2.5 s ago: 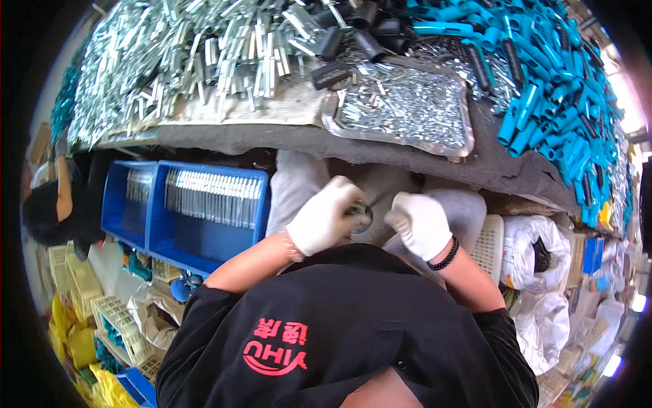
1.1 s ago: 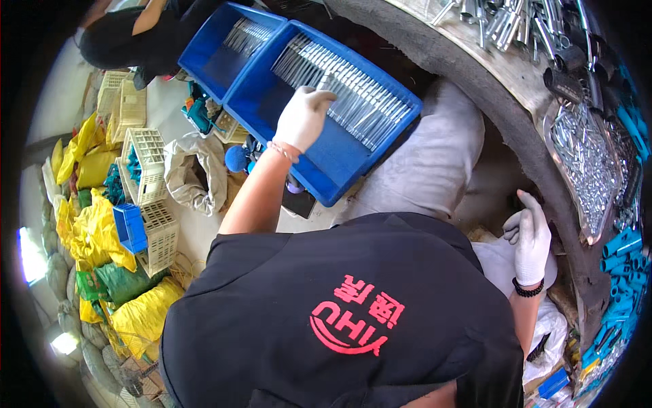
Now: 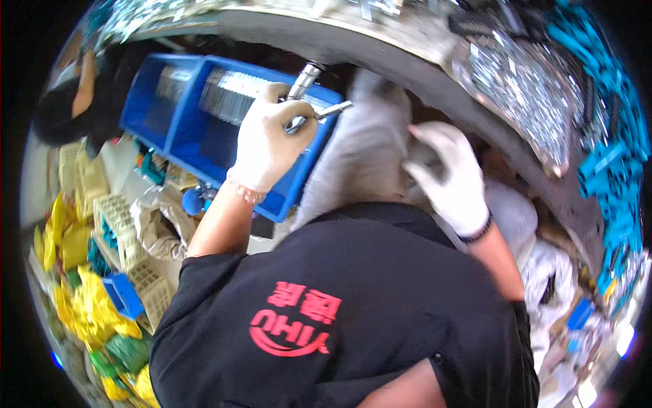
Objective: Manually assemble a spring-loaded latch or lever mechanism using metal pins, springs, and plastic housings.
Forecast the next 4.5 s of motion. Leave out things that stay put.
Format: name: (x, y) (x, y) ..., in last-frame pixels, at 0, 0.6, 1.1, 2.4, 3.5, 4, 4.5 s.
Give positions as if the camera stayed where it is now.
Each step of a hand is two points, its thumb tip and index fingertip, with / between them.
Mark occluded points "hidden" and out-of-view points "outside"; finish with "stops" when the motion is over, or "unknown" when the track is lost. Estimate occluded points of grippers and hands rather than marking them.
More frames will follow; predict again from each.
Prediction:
steel barrel tube: (302, 84) (443, 175) (446, 195) (458, 189) (403, 201) hidden hidden
thin steel plunger rod: (330, 110) (503, 203) (485, 199) (482, 186) hidden hidden hidden
teal slotted plastic sleeve: hidden hidden hidden hidden (451, 209) (455, 163) (439, 158)
left hand: (308, 122)/(308, 113) (420, 182)/(433, 163) (425, 207)/(430, 185) (436, 195)/(441, 182) (424, 176)/(422, 182) (451, 181)/(447, 174) (436, 173)/(436, 172)
right hand: (414, 168)/(418, 137) (514, 211)/(514, 208) (479, 198)/(485, 196) (606, 167)/(609, 172) (457, 216)/(464, 204) (492, 114)/(500, 103) (490, 67)/(494, 50)

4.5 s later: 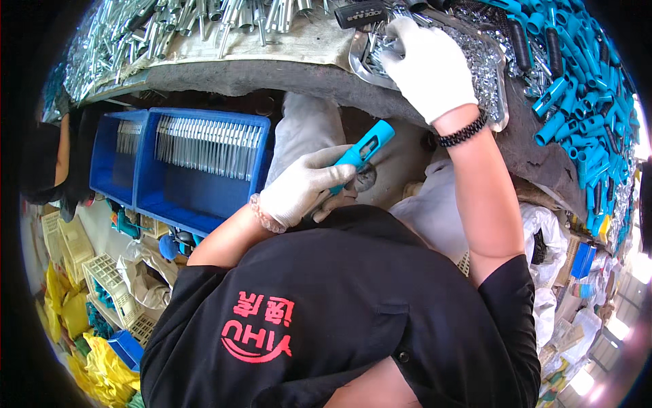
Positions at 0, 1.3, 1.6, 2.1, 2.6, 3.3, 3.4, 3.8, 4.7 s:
steel barrel tube: hidden (311, 217) (324, 209) (352, 192) (362, 192) (346, 206) (342, 205) (340, 202) (302, 143)
teal slotted plastic sleeve: (362, 151) (351, 181) (371, 180) (397, 124) (405, 125) (382, 143) (377, 137) (377, 123) (276, 71)
left hand: (357, 167)/(366, 165) (354, 192)/(365, 178) (360, 196)/(371, 175) (390, 146)/(392, 127) (401, 143)/(401, 114) (379, 133)/(389, 143) (368, 125)/(386, 144) (349, 105)/(387, 143) (252, 67)/(297, 66)
right hand: (393, 49)/(393, 30) (368, 188)/(376, 176) (382, 191)/(381, 164) (476, 87)/(475, 79) (409, 145)/(413, 135) (472, 97)/(478, 90) (481, 93)/(483, 85) (407, 134)/(410, 121) (295, 162)/(327, 164)

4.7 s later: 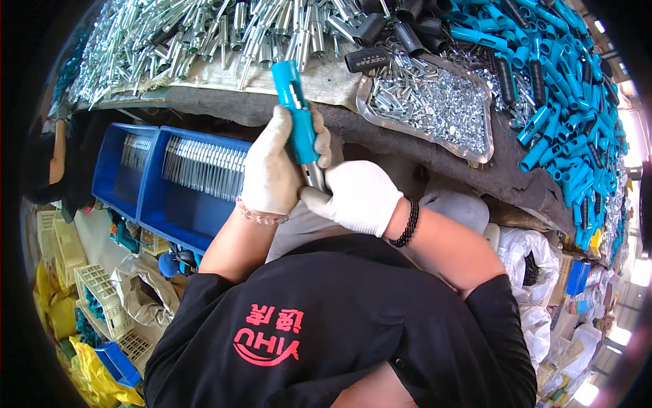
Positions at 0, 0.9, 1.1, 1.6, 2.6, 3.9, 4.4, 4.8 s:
steel barrel tube: (314, 175) (306, 173) (311, 214) (340, 227) hidden hidden hidden hidden
teal slotted plastic sleeve: (295, 110) (268, 112) (311, 150) (366, 208) (368, 197) (377, 160) (340, 178) (338, 176)
black grip sleeve: (368, 59) (368, 59) (381, 94) (406, 186) (392, 170) (372, 165) (358, 164) (355, 163)
dark coil spring: hidden hidden hidden hidden hidden (396, 142) (385, 140) (381, 137)
teal and black pistol handle: hidden hidden hidden hidden hidden (510, 56) (481, 66) (505, 77)
left hand: (275, 104)/(313, 107) (251, 114)/(284, 105) (297, 142)/(324, 151) (374, 192)/(381, 205) (383, 173)/(381, 186) (368, 176)/(364, 167) (363, 187)/(351, 162) (366, 192)/(351, 155)
right hand: (305, 192)/(333, 195) (340, 122)/(347, 103) (356, 61)/(348, 44) (416, 199)/(418, 155) (519, 96)/(516, 92) (502, 64)/(512, 58) (470, 69)/(493, 55) (491, 89)/(513, 66)

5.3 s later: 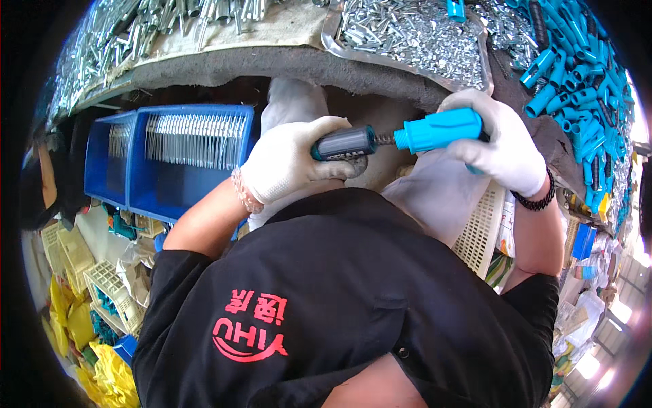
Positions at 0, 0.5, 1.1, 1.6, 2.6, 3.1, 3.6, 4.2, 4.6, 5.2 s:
steel barrel tube: hidden hidden hidden hidden hidden (347, 158) (332, 124) (359, 130) (338, 148) (335, 145)
teal slotted plastic sleeve: (320, 151) hidden hidden hidden hidden (301, 128) (282, 122) (303, 126) (283, 145) (284, 141)
black grip sleeve: (344, 144) (367, 182) (368, 157) (353, 141) (360, 163) (248, 95) (234, 124) (248, 125) (230, 143) (236, 137)
teal and black pistol handle: (444, 130) (431, 179) (454, 140) (436, 131) (452, 164) (185, 41) (193, 118) (201, 118) (179, 136) (196, 132)
teal slotted plastic sleeve: (537, 67) (537, 67) (537, 67) (537, 67) (537, 67) (544, 65) (501, 83) stops
grooved steel nozzle: hidden hidden hidden hidden hidden hidden hidden (409, 137) (379, 156) (379, 152)
left hand: (349, 180)/(345, 125) (365, 196)/(370, 172) (371, 184)/(367, 138) (368, 183)/(371, 152) (366, 203)/(380, 165) (274, 115)/(302, 102) (273, 129)/(285, 105) (302, 130)/(317, 106) (341, 157)/(347, 135) (337, 151)/(342, 131)
right hand: (445, 147)/(444, 105) (444, 183)/(437, 160) (475, 157)/(473, 116) (515, 199)/(497, 167) (525, 149)/(510, 113) (537, 66)/(552, 74) (514, 64)/(514, 57) (394, 153)/(405, 130) (381, 146)/(378, 127) (381, 153)/(380, 142)

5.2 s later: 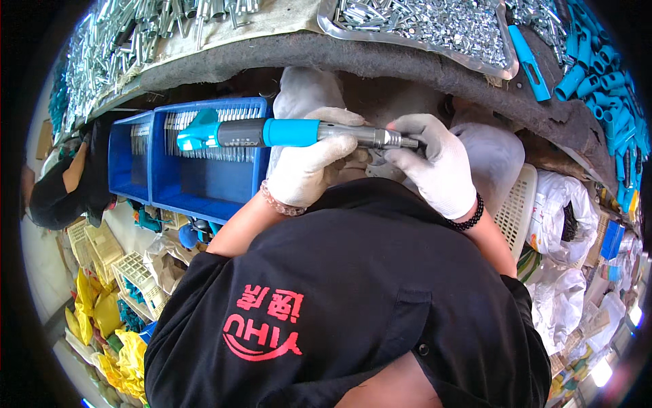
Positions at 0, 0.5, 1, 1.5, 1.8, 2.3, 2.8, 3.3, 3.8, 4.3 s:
steel barrel tube: (346, 134) (351, 135) (355, 136) (358, 144) (352, 138) (353, 130) (370, 137) (381, 139) (387, 141) hidden
teal slotted plastic sleeve: (291, 133) (297, 133) (300, 134) (302, 131) (294, 127) (294, 120) (313, 123) (390, 155) (398, 134) (385, 157)
black grip sleeve: (240, 133) (246, 132) (249, 133) (244, 123) (237, 118) (240, 113) (254, 109) (399, 164) (411, 127) (394, 150)
teal and black pistol handle: (199, 131) (202, 128) (203, 130) (188, 113) (189, 110) (195, 111) (195, 102) (434, 180) (437, 115) (416, 138)
grooved steel nozzle: (395, 140) (398, 141) (399, 141) (400, 159) (397, 155) (387, 143) (409, 157) (387, 150) (375, 146) hidden
left hand: (348, 141)/(354, 119) (351, 141)/(357, 120) (358, 143)/(364, 125) (361, 152)/(366, 131) (356, 144)/(360, 124) (350, 133)/(362, 116) (380, 144)/(384, 133) (378, 149)/(382, 144) (383, 84)/(376, 72) (385, 87)/(379, 75)
right hand: (396, 141)/(396, 129) (396, 142)/(398, 131) (400, 135)/(398, 142) (390, 138)/(393, 178) (370, 164)/(394, 154) (375, 156)/(397, 136) (384, 172)/(400, 157) (465, 178)/(454, 148) (445, 126)/(450, 108) (424, 149)/(428, 127)

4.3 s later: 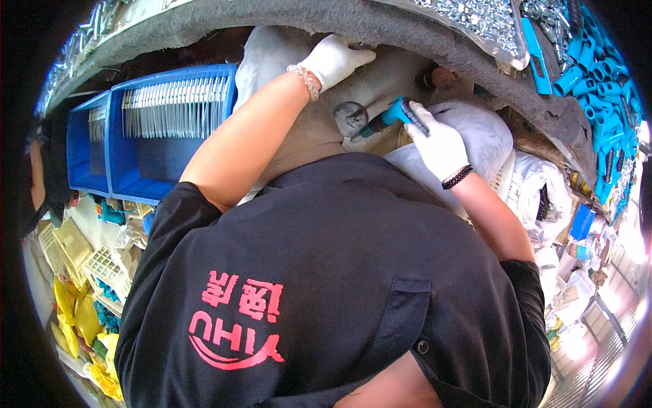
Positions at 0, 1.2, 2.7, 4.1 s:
teal and black pistol handle: (401, 112) hidden (409, 225) hidden
left hand: (374, 56)/(365, 43) (378, 125)/(378, 120) (379, 125)/(385, 91) (301, 89)/(304, 63)
right hand: (410, 124)/(415, 102) (385, 127)/(388, 129) (411, 228)/(410, 229) unknown

